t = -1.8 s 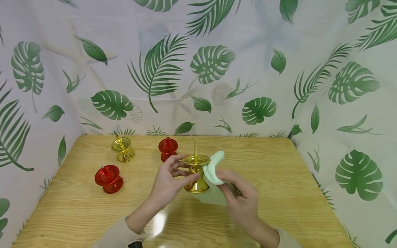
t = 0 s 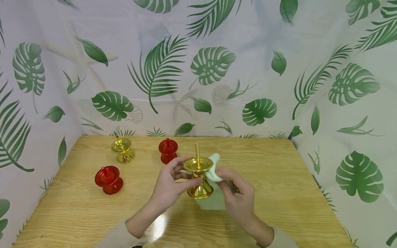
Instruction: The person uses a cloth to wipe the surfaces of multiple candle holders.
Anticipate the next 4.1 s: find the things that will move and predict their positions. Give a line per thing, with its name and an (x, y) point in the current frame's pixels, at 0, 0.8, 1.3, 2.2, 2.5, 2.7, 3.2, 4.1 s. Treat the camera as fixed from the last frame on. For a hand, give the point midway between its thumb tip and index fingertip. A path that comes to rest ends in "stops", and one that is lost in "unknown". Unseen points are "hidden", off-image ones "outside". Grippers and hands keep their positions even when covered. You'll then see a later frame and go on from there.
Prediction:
gold candle holder: (199, 176) (199, 176) (200, 178) (176, 179) (170, 179) (168, 179) stops
light green cloth: (213, 186) (218, 192) (215, 192) (231, 189) (235, 189) stops
left hand: (204, 165) (205, 165) (204, 167) (182, 170) (177, 171) (175, 171) (172, 171) (166, 154)
right hand: (220, 172) (222, 179) (219, 173) (240, 164) (245, 164) (247, 164) stops

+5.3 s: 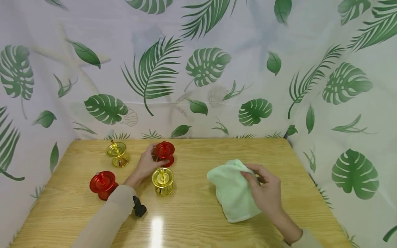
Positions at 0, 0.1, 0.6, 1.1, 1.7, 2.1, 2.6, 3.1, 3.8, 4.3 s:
red candle holder: (164, 154) (164, 154) (162, 150) (160, 144) (170, 140) (180, 151) (194, 171) (200, 185) (200, 189) (201, 191)
light green cloth: (234, 190) (234, 190) (233, 191) (232, 191) (232, 190) (231, 191) (231, 194) (232, 203) (232, 212) (227, 215)
left hand: (174, 150) (174, 149) (171, 146) (170, 139) (179, 136) (188, 146) (202, 165) (208, 176) (210, 181) (211, 181)
right hand: (244, 166) (244, 166) (243, 167) (243, 166) (243, 164) (240, 164) (235, 165) (226, 172) (220, 180) (215, 184)

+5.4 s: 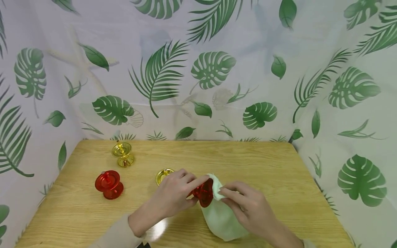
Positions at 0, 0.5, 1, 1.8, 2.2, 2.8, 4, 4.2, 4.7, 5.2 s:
light green cloth: (222, 214) (221, 212) (218, 223) (219, 210) (219, 212) (217, 221) (218, 213) (217, 213) (223, 216) (220, 202)
right hand: (223, 190) (216, 186) (215, 186) (218, 198) (217, 194) (214, 185) (217, 192) (215, 191) (228, 181) (226, 184)

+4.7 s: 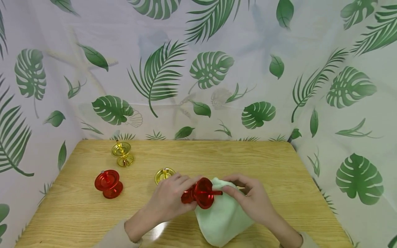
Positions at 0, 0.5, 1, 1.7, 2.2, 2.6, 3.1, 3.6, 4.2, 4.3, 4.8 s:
red candle holder: (199, 194) (200, 190) (199, 188) (198, 185) (198, 188) stops
light green cloth: (221, 214) (219, 200) (217, 205) (210, 218) (217, 212) (217, 215) (213, 221) (217, 219) (219, 215) (219, 213) (215, 222)
right hand: (226, 179) (224, 182) (216, 189) (210, 186) (219, 188) (217, 189) (212, 189) (220, 189) (225, 187) (224, 189) (214, 188)

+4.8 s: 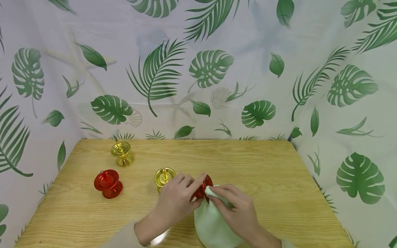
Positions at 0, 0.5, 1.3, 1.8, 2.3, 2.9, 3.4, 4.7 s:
light green cloth: (214, 222) (218, 218) (218, 216) (223, 210) (226, 207) (223, 210) (226, 210) (220, 220)
left hand: (210, 182) (208, 182) (209, 182) (207, 179) (208, 174) (212, 176) (213, 177) (209, 176)
right hand: (214, 187) (217, 188) (223, 186) (229, 181) (230, 180) (226, 181) (229, 180) (218, 184)

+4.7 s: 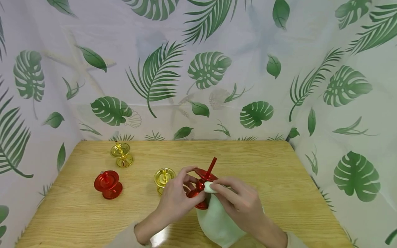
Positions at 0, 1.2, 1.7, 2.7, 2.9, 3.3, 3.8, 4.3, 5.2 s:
red candle holder: (201, 186) (202, 183) (197, 180) (196, 176) (197, 181) (200, 190) (204, 197) (203, 196) (201, 193)
light green cloth: (219, 218) (219, 210) (215, 211) (221, 200) (225, 200) (230, 197) (229, 201) (222, 188) (211, 183)
left hand: (208, 175) (208, 172) (204, 171) (205, 174) (205, 178) (207, 186) (212, 192) (210, 190) (208, 188)
right hand: (217, 183) (223, 178) (214, 177) (229, 172) (229, 169) (228, 165) (221, 173) (219, 184) (216, 187)

